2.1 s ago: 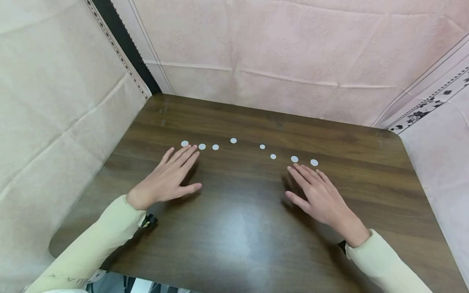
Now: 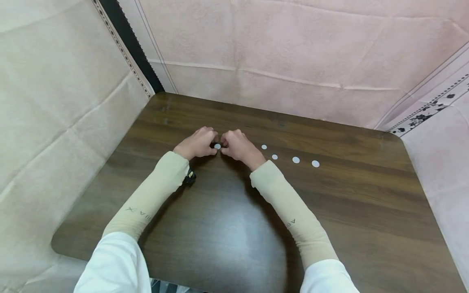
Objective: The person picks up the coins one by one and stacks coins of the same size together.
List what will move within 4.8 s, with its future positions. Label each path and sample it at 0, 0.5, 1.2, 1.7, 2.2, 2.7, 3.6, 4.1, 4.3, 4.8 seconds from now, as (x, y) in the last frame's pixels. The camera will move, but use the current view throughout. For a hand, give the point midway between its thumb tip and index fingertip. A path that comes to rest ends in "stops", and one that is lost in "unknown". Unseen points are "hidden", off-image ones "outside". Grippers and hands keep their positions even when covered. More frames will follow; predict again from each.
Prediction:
medium white coin: (218, 146) (217, 147) (216, 147) (221, 151) (227, 165) (228, 173) stops
left hand: (214, 148) (214, 148) (214, 149) (217, 154) (221, 166) (223, 175) stops
right hand: (219, 147) (218, 149) (218, 148) (222, 152) (231, 167) (233, 175) (234, 143) (235, 142) stops

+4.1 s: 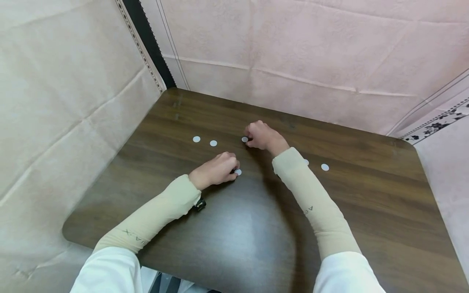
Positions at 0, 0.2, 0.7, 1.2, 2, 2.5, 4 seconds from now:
medium white coin: (245, 139) (245, 139) (245, 140) (245, 140) (248, 139) (244, 148) (242, 171)
right hand: (245, 141) (244, 140) (246, 139) (245, 139) (245, 142) (243, 150) (242, 172)

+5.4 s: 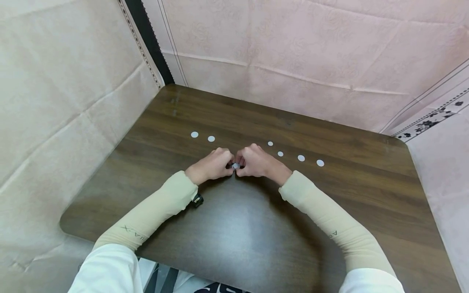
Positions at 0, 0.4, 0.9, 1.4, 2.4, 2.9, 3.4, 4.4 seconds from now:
medium white coin: (236, 166) (236, 166) (235, 167) (235, 166) (236, 166) (235, 166) (236, 166) (244, 157)
left hand: (229, 170) (229, 170) (230, 170) (230, 169) (231, 169) (232, 169) (231, 169) (239, 159)
right hand: (236, 168) (235, 168) (237, 168) (236, 167) (236, 168) (235, 168) (236, 167) (243, 158)

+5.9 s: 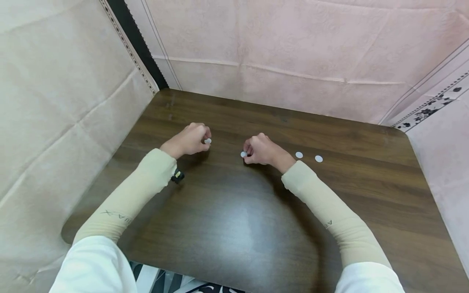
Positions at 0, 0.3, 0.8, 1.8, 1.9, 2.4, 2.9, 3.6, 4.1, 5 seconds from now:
large white coin: (190, 138) (190, 138) (190, 138) (192, 138) (191, 138) (192, 139) (192, 140) (197, 157) (203, 173) (208, 177)
left hand: (208, 142) (194, 138) (188, 137) (189, 140) (189, 140) (189, 141) (189, 141) (194, 159) (200, 174) (205, 177)

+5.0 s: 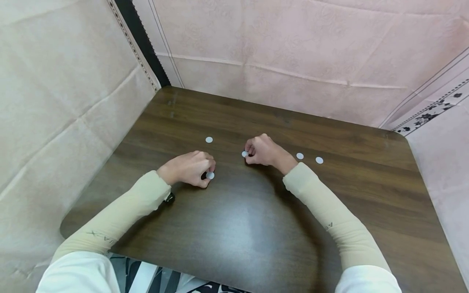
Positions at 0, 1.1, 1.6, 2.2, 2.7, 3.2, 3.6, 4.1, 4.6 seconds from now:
large white coin: (209, 140) (209, 140) (209, 140) (208, 139) (208, 139) (207, 140) (210, 140) (216, 145) (221, 159)
right hand: (244, 156) (235, 146) (212, 140) (207, 140) (207, 142) (207, 143) (210, 143) (215, 147) (219, 161)

